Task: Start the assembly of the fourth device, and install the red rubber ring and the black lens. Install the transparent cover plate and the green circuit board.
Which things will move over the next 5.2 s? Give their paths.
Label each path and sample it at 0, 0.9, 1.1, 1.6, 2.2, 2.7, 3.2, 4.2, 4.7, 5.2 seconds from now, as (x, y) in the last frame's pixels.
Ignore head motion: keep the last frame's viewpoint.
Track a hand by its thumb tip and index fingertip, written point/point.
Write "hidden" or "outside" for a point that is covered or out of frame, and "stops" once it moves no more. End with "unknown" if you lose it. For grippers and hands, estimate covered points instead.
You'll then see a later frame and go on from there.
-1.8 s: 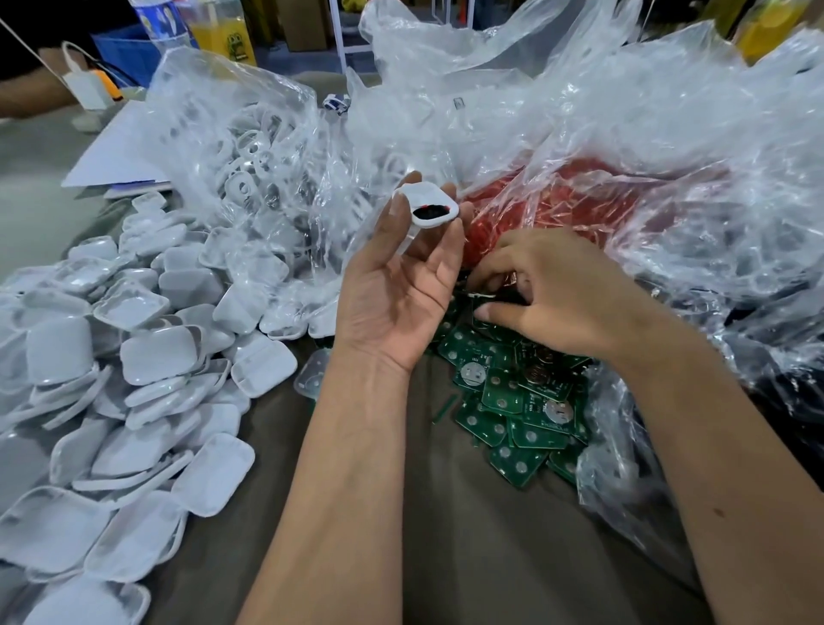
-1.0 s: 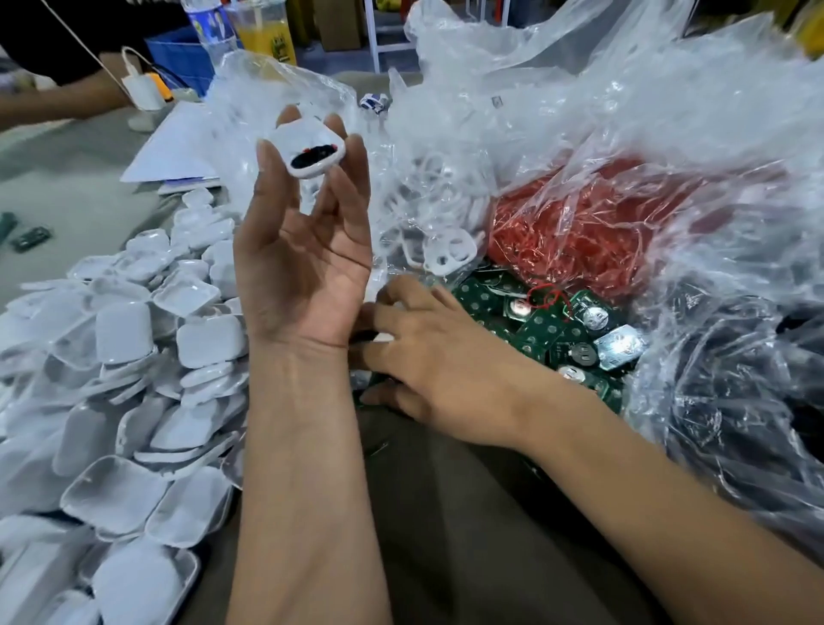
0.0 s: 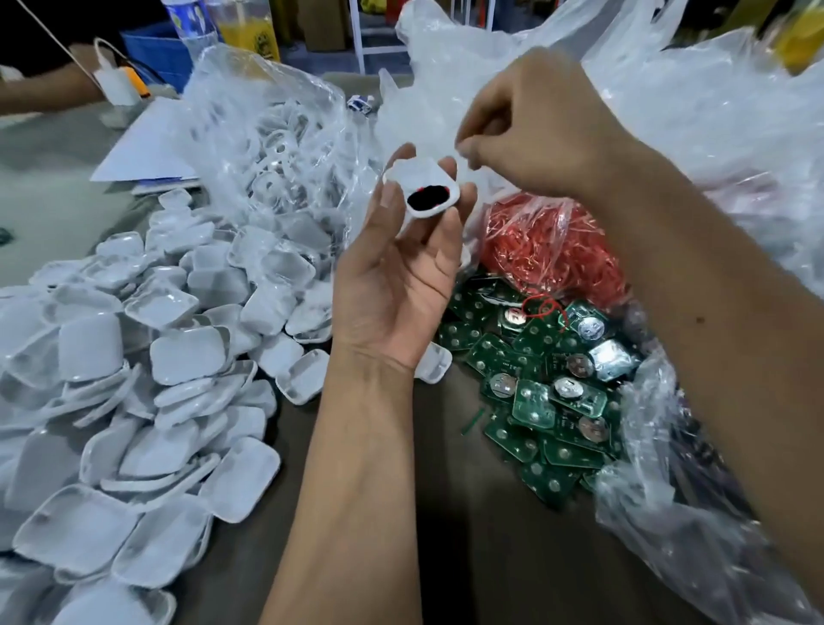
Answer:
white plastic device shell with black lens: (422, 187) (497, 205) (505, 212) (487, 226) (500, 239) (530, 238) (530, 240) (533, 239) (531, 240) (526, 233)
transparent cover plate: hidden hidden hidden (550, 201) (552, 198) (574, 192) (544, 222) (537, 232) (531, 237) (528, 232)
left hand: (404, 190)/(422, 158) (487, 219)/(488, 183) (514, 231)/(520, 187) (497, 252)/(485, 206) (511, 271)/(497, 221) (554, 268)/(518, 226) (554, 270)/(515, 229) (555, 273)/(519, 233) (559, 270)/(522, 228) (548, 261)/(518, 218)
right hand: (473, 141)/(458, 143) (533, 160)/(538, 156) (580, 72)/(575, 69) (551, 224)/(566, 208) (564, 215)/(579, 196) (568, 194)/(585, 172) (548, 211)/(581, 174) (536, 225)/(578, 184) (542, 218)/(581, 187) (562, 196)/(552, 213)

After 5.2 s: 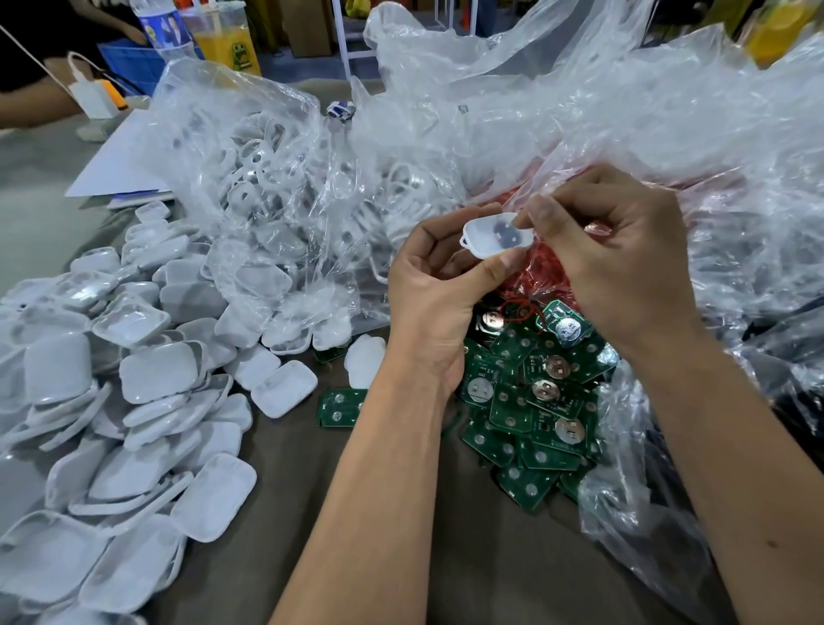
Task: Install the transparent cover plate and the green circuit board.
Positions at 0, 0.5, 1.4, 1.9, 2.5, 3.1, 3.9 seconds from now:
white plastic device shell with black lens: (497, 236) (496, 234) (493, 236) (459, 214) (482, 242) (488, 248) (491, 243)
transparent cover plate: (498, 235) (497, 233) (493, 235) (460, 214) (482, 243) (488, 249) (491, 244)
left hand: (519, 264)/(488, 222) (516, 262)/(484, 221) (514, 263)/(485, 224) (446, 222)/(472, 193) (476, 247)/(506, 223) (497, 255)/(516, 234) (487, 252)/(514, 238)
right hand: (530, 198)/(522, 215) (579, 160)/(542, 201) (522, 200)/(504, 229) (588, 153)/(544, 179) (502, 234)/(506, 240) (499, 247)/(507, 248) (517, 213)/(500, 238)

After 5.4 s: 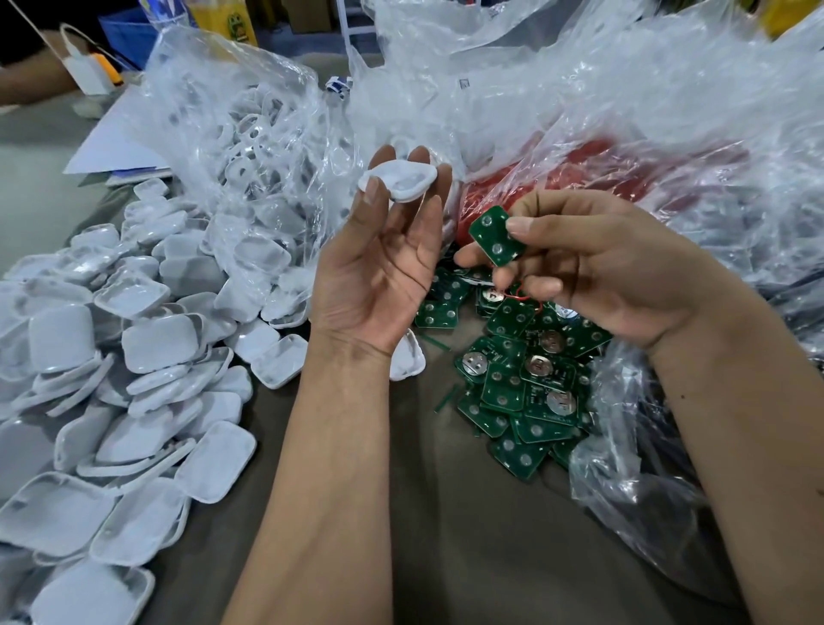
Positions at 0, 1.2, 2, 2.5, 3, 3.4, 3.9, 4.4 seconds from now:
white plastic device shell with black lens: (399, 179) (497, 221) (509, 221) (504, 221) (505, 224) (499, 228) (495, 235) (495, 237)
transparent cover plate: (400, 178) (491, 222) hidden hidden hidden hidden hidden hidden
green circuit board with coin battery: (497, 236) (518, 205) (515, 214) (509, 215) (509, 221) (505, 228) (499, 233) (499, 236)
left hand: (398, 190)/(413, 161) (534, 240)/(489, 210) (541, 245)/(498, 214) (534, 247)/(491, 216) (534, 254)/(498, 218) (526, 267)/(498, 222) (520, 270)/(499, 220) (519, 273)/(500, 220)
right hand: (513, 231)/(523, 233) (531, 184)/(539, 183) (525, 185)/(530, 183) (504, 197)/(526, 197) (508, 206)/(520, 204) (511, 229)/(510, 217) (505, 240)/(505, 225) (502, 243)/(504, 227)

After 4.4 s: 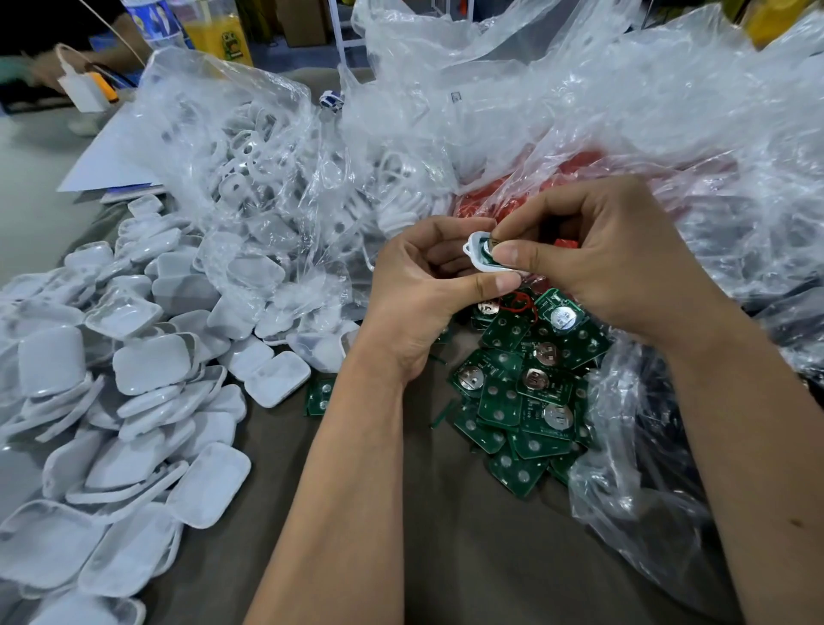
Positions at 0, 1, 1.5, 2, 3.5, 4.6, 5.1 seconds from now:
white plastic device shell with black lens: (488, 251) (487, 255) (486, 254) (489, 259) (474, 234) (459, 237) (464, 243)
green circuit board with coin battery: (492, 250) (491, 253) (490, 252) (493, 258) (476, 232) (460, 239) (464, 247)
left hand: (513, 287)/(493, 234) (496, 296)/(488, 238) (494, 296)/(487, 237) (497, 298)/(490, 238) (471, 252)/(476, 223) (444, 239)/(488, 219) (444, 244)/(482, 231)
right hand: (495, 257)/(497, 241) (493, 263)/(495, 246) (490, 258)/(492, 244) (491, 264)/(493, 247) (497, 210)/(479, 208) (492, 206)/(480, 212) (471, 241)/(482, 223)

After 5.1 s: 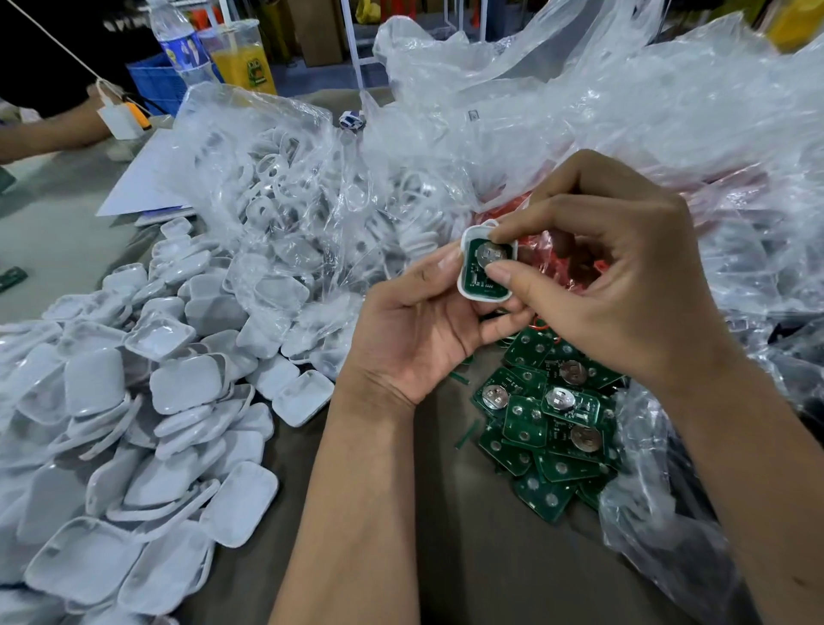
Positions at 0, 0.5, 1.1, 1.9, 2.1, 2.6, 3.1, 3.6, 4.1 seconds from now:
left hand: (467, 264)/(505, 251) (486, 263)/(511, 255) (483, 260)/(507, 249) (485, 260)/(511, 252) (488, 255)/(511, 254) (484, 258)/(510, 244) (491, 267)/(514, 245) (492, 265)/(515, 231) (486, 262)/(512, 226)
right hand: (494, 261)/(504, 243) (492, 262)/(506, 246) (495, 264)/(506, 248) (499, 265)/(504, 251) (499, 266)/(504, 249) (499, 262)/(498, 241) (501, 264)/(519, 237) (508, 252)/(527, 235) (501, 251)/(504, 234)

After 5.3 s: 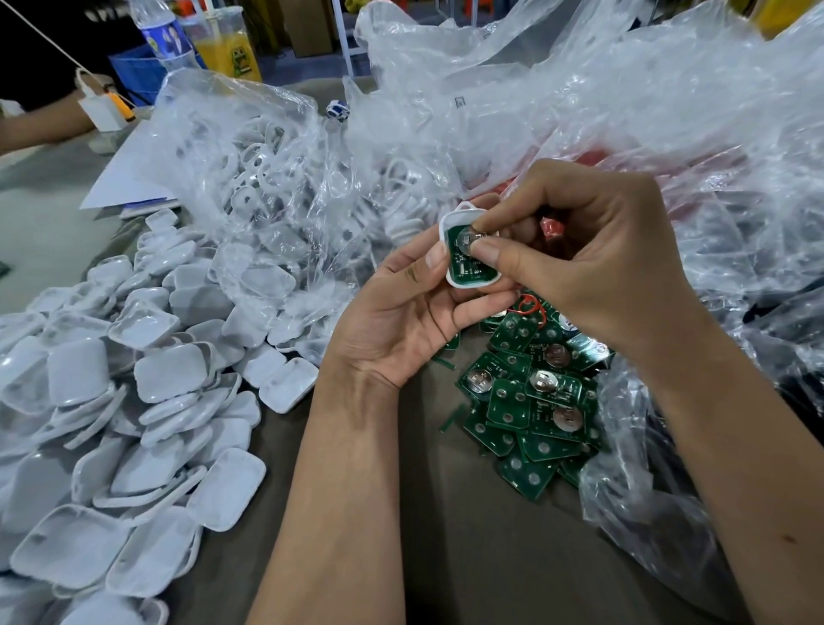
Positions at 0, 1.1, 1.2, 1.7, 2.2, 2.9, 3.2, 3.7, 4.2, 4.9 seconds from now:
white plastic device shell with black lens: (470, 247) (469, 239) (461, 233) (456, 233) (465, 240) (445, 231) (443, 233) (448, 235) (454, 238) (455, 239)
green circuit board with coin battery: (471, 253) (471, 242) (462, 235) (458, 232) (468, 241) (449, 232) (448, 235) (454, 236) (460, 239) (461, 240)
left hand: (467, 246)/(497, 216) (471, 245)/(495, 222) (469, 241)/(493, 215) (470, 241)/(483, 215) (473, 249)/(479, 214) (468, 268)/(441, 201) (466, 273)/(440, 202) (467, 278)/(448, 207) (472, 276)/(456, 205) (472, 281)/(456, 210)
right hand: (481, 246)/(490, 233) (493, 216)/(480, 214) (511, 193)/(492, 200) (522, 182)/(495, 211) (498, 201)/(484, 228) (493, 212)/(469, 212) (489, 216)/(468, 218) (459, 245)/(467, 226) stops

